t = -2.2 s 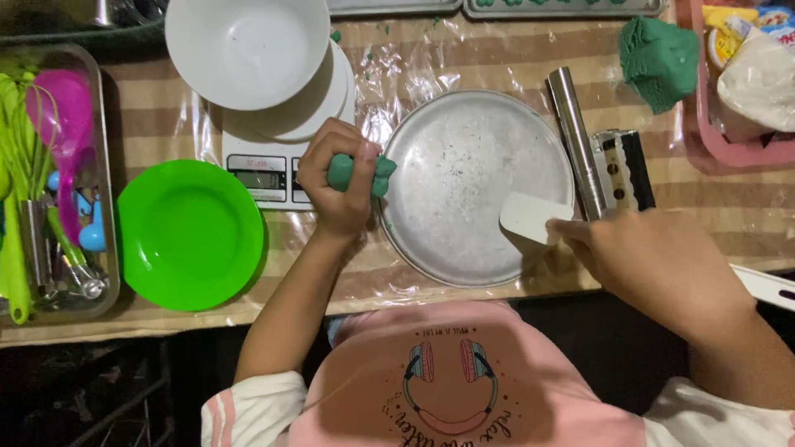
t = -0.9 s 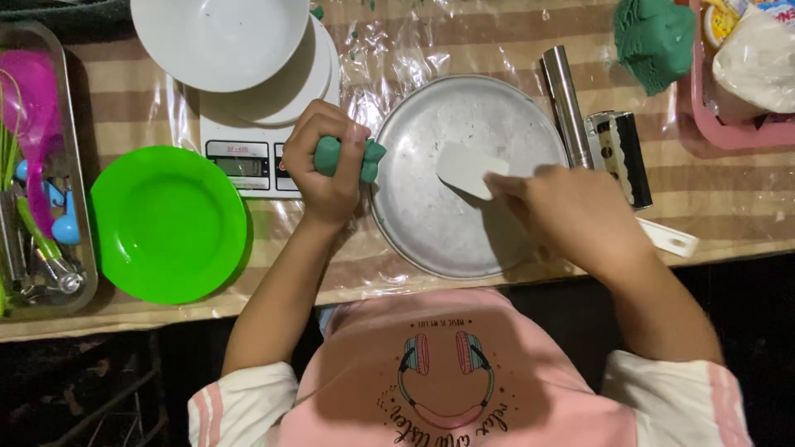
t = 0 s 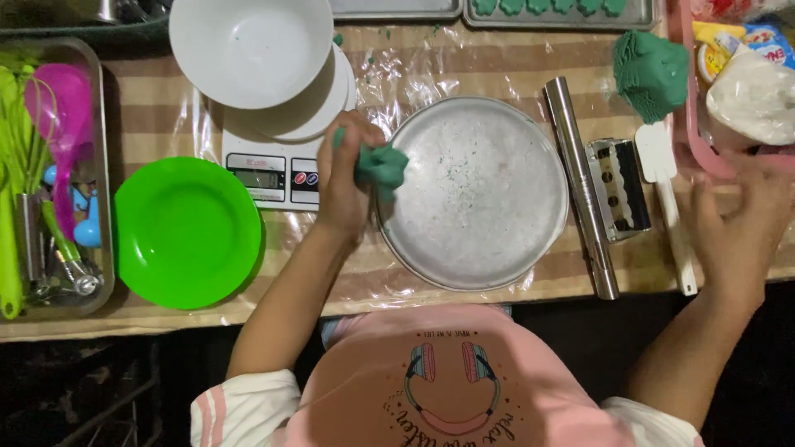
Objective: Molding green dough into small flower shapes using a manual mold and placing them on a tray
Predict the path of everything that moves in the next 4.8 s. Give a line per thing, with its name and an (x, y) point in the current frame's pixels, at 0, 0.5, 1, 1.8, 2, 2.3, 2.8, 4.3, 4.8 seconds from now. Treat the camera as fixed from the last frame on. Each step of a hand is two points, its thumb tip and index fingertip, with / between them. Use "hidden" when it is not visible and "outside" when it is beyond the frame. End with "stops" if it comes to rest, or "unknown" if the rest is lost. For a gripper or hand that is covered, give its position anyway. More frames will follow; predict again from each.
small green dough ball: (379, 165) (470, 183) (505, 165) (453, 217) (471, 207) (494, 183) hidden hidden (456, 168)
left hand: (353, 133)/(369, 142) (469, 283)/(454, 171) (431, 205)/(420, 158) (466, 283)/(457, 203) (455, 299)/(447, 192) (471, 249)/(442, 154) (438, 263)/(417, 156) (441, 268)/(415, 158) (443, 268)/(414, 157)
right hand: (692, 180)/(710, 165) (449, 180)/(448, 152) (482, 166)/(505, 145) (462, 197)/(433, 164) (437, 231)/(449, 196) (465, 192)/(480, 172) (430, 207)/(423, 176) (434, 174)/(425, 140) (421, 186)/(427, 142)

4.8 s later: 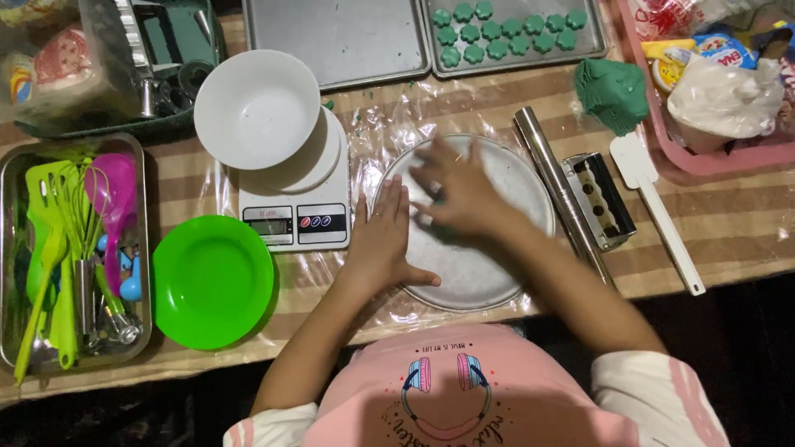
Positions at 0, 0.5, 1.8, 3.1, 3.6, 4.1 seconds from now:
small green dough ball: (440, 197) (454, 205) (464, 209) (433, 212) (453, 204) (462, 200)
right hand: (411, 217)/(411, 178) (444, 183)/(431, 167) (449, 203)/(457, 206) (416, 182)/(406, 171) (435, 174)/(430, 164) (447, 184)/(441, 182)

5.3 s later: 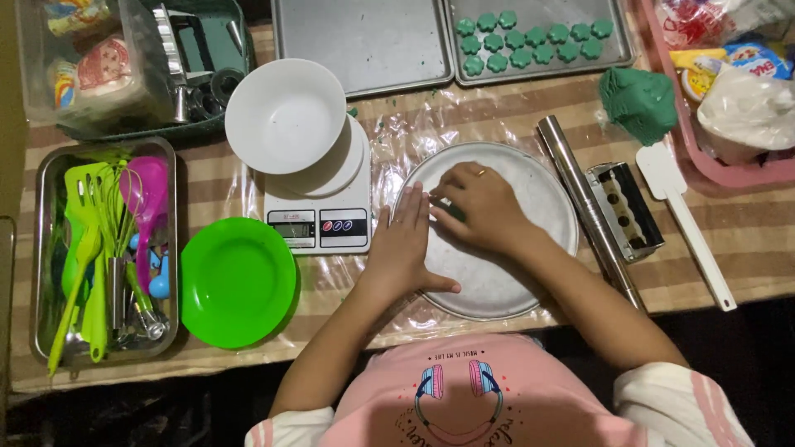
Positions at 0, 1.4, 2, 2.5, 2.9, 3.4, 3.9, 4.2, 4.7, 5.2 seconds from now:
small green dough ball: (452, 211) (493, 209) (507, 217) (476, 259) (476, 192) (477, 196) (477, 217) (479, 218) (466, 218) (454, 217)
right hand: (433, 219)/(440, 207) (472, 194)/(476, 195) (486, 211)/(487, 195) (454, 264)/(461, 242) (517, 185)/(518, 162) (472, 221)/(479, 174) (455, 232)/(469, 203) (466, 245)/(475, 204) (443, 233)/(456, 238) (438, 214)/(453, 219)

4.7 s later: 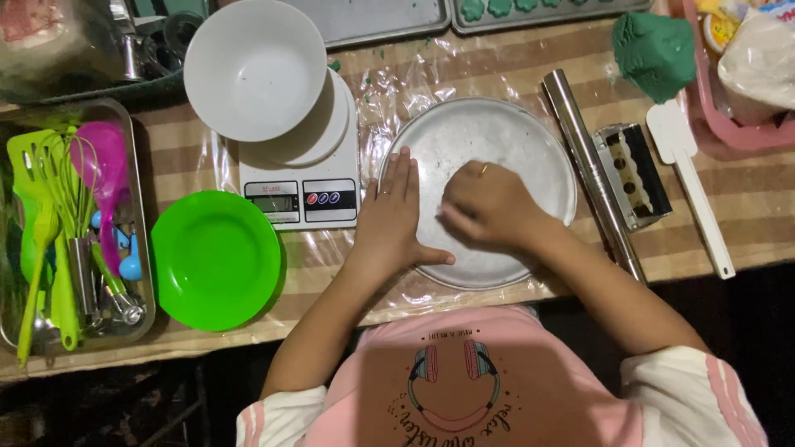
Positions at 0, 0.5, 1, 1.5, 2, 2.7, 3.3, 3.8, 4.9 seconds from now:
small green dough ball: (463, 185) (449, 184) hidden hidden hidden (472, 206) (483, 168) (492, 194) (484, 203)
right hand: (437, 202)/(451, 207) (431, 180)/(448, 185) (432, 201)/(451, 204) (440, 214)/(466, 219) (424, 210)/(443, 213) (458, 226)/(466, 179) (471, 174)/(488, 126) (453, 197)/(460, 197) (464, 222)/(463, 182)

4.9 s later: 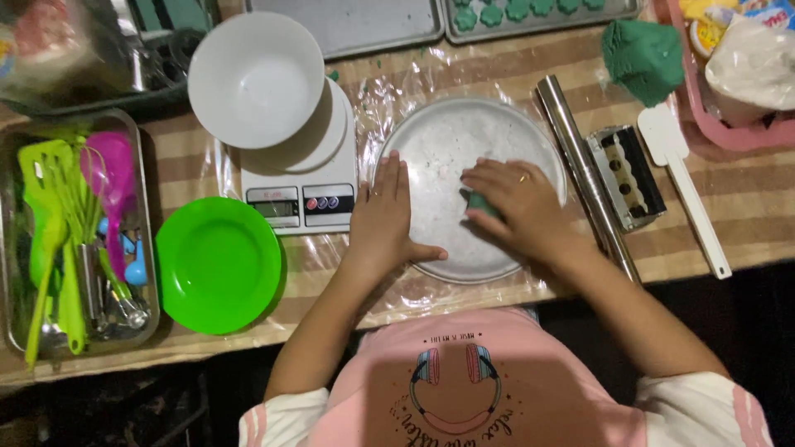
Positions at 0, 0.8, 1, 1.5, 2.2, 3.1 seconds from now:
small green dough ball: (481, 204) (461, 187) (456, 183) (444, 174) hidden hidden
right hand: (462, 223)/(460, 184) (433, 189)/(437, 184) (416, 176)/(425, 148) (428, 175)/(435, 166) (425, 176)/(415, 162) (431, 158)/(437, 155)

